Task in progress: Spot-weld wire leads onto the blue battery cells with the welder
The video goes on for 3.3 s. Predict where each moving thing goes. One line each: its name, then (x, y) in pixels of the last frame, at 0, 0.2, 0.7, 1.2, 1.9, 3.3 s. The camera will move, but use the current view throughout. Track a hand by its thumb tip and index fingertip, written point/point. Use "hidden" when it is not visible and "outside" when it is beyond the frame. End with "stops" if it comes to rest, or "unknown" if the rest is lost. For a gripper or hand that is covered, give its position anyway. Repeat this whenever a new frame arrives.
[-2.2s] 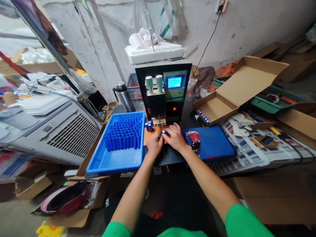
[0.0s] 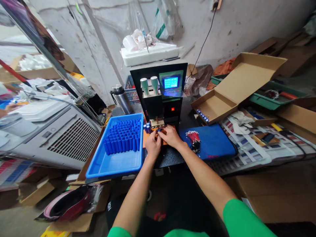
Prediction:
blue battery cell with wire leads: (159, 131) (159, 131) (159, 131) (159, 131) (172, 124) (203, 101)
right hand: (159, 131)/(157, 130) (159, 131)/(157, 130) (159, 131)/(158, 130) (159, 132)/(158, 130) (173, 123)/(172, 121) (202, 101)/(204, 101)

